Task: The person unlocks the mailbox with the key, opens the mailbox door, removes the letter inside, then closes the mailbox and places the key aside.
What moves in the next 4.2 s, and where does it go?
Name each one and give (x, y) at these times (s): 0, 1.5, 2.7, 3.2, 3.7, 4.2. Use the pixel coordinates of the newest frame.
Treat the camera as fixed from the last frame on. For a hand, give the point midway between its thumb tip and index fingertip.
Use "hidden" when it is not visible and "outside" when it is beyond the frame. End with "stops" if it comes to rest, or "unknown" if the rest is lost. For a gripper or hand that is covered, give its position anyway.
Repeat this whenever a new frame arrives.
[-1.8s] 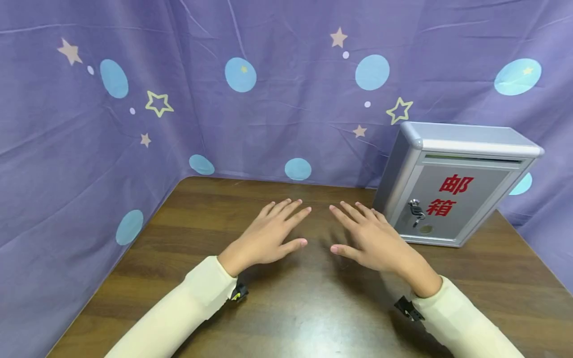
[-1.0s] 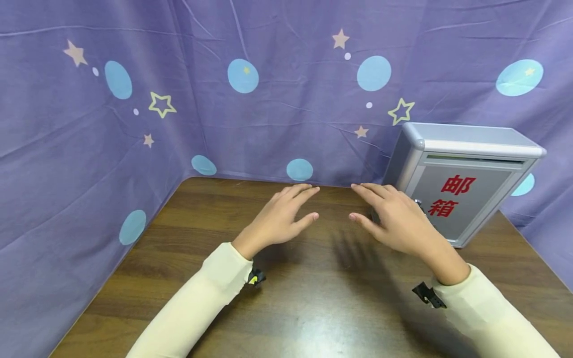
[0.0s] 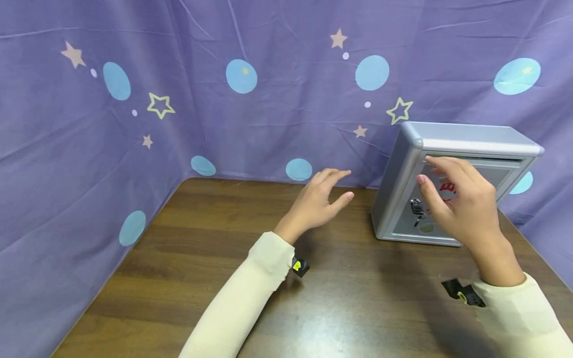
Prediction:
silver metal mailbox with red characters: (455, 183) (455, 183) (454, 183) (455, 184) (454, 183) (454, 171)
left hand: (345, 183) (396, 187) (395, 185) (394, 185) (393, 184) (389, 174)
right hand: (419, 168) (521, 176) (494, 193) (493, 193) (492, 193) (494, 182)

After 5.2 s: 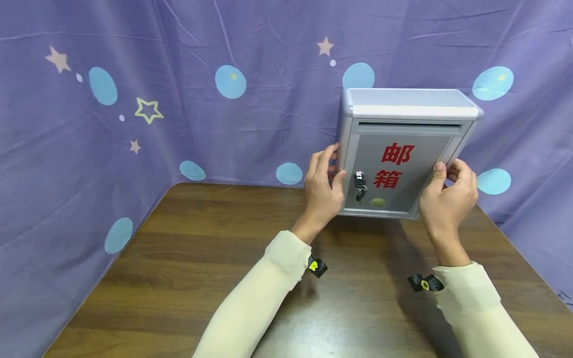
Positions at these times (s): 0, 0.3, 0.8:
silver metal mailbox with red characters: (399, 152) (380, 153) (379, 151)
bunch of black-headed keys: (360, 186) (342, 185) (342, 186)
left hand: (336, 158) (318, 159) (318, 158)
right hand: (438, 162) (417, 161) (417, 160)

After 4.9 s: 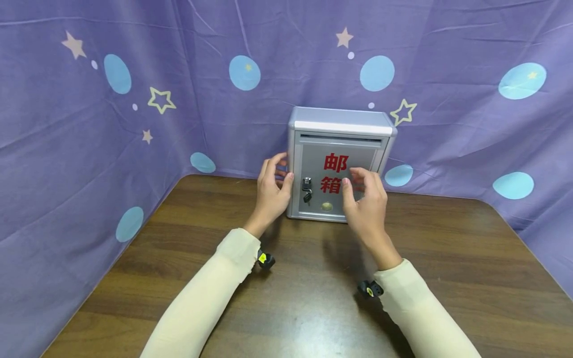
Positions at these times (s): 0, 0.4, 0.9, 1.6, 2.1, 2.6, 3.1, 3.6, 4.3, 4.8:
right hand: (342, 175) (320, 179) (303, 181) (295, 185) (296, 189) (296, 187) (296, 187) (297, 185) stops

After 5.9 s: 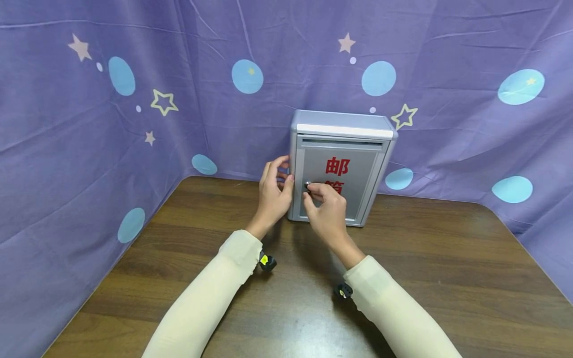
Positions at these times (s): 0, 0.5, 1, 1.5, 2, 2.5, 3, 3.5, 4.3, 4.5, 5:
bunch of black-headed keys: (308, 188) (308, 191) (310, 196) (313, 204) (322, 212) (332, 219) (343, 228) (353, 233) (369, 238) (374, 239) (380, 241)
right hand: (300, 191) (301, 195) (304, 200) (309, 206) (317, 214) (327, 222) (337, 228) (347, 233) (363, 236) (368, 237) (375, 239)

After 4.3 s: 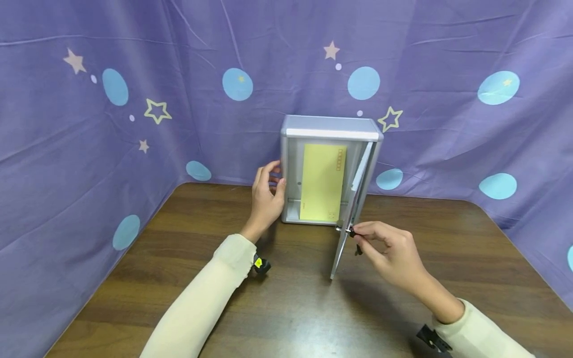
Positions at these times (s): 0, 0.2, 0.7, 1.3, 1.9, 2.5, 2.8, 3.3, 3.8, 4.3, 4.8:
bunch of black-headed keys: (355, 238) (360, 239) (366, 240) (362, 239) (362, 239) (365, 238) stops
yellow envelope: (322, 183) (322, 183) (322, 183) (322, 183) (322, 183) (329, 182) (331, 182) (331, 183) (325, 181) (314, 178) (303, 174)
left hand: (276, 171) (276, 171) (276, 172) (296, 177) (312, 179) (306, 167) (307, 167) (312, 176) (304, 174) (292, 171) (281, 163)
right hand: (350, 236) (354, 237) (362, 238) (357, 238) (358, 237) (362, 236) stops

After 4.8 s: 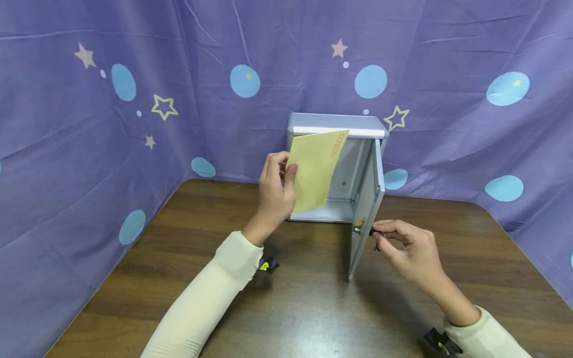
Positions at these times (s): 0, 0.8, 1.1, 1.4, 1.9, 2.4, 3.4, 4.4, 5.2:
yellow envelope: (314, 170) (273, 145) (254, 141) (243, 143) (244, 164) (254, 190) (258, 211) (259, 219) (260, 219)
left hand: (287, 161) (243, 135) (224, 129) (213, 129) (218, 149) (233, 171) (243, 191) (241, 203) (243, 203)

